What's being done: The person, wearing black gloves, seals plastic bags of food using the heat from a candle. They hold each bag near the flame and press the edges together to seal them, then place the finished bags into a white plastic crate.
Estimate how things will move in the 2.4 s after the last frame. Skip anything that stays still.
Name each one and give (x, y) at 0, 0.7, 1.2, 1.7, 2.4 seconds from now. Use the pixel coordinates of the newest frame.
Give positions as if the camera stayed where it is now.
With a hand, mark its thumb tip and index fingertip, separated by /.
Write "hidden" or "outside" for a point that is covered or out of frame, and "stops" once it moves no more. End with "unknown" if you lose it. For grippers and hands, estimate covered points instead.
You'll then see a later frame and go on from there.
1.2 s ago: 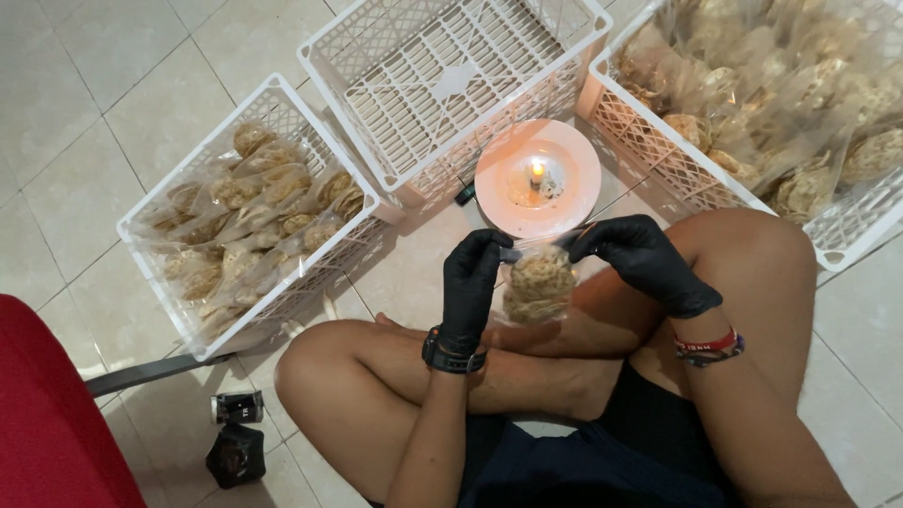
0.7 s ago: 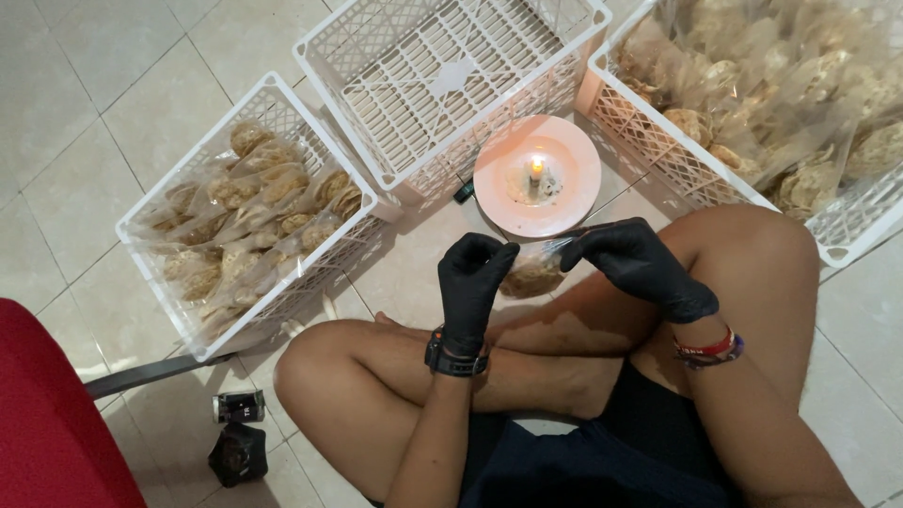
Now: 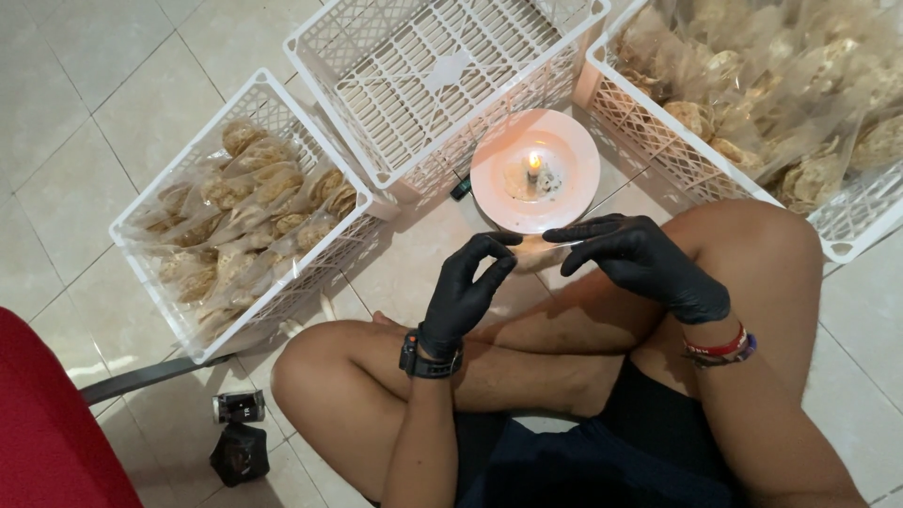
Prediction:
clear plastic bag of crackers: (535, 255) (543, 265) (523, 296) (510, 291) (527, 268)
left hand: (512, 256)/(513, 256) (517, 265)/(522, 260) (511, 264)/(511, 266) (495, 260)/(495, 265) (491, 245)/(491, 250)
right hand: (586, 250)/(563, 272) (532, 271)/(532, 241) (526, 267)/(544, 260) (533, 262)/(544, 261) (551, 255)/(541, 229)

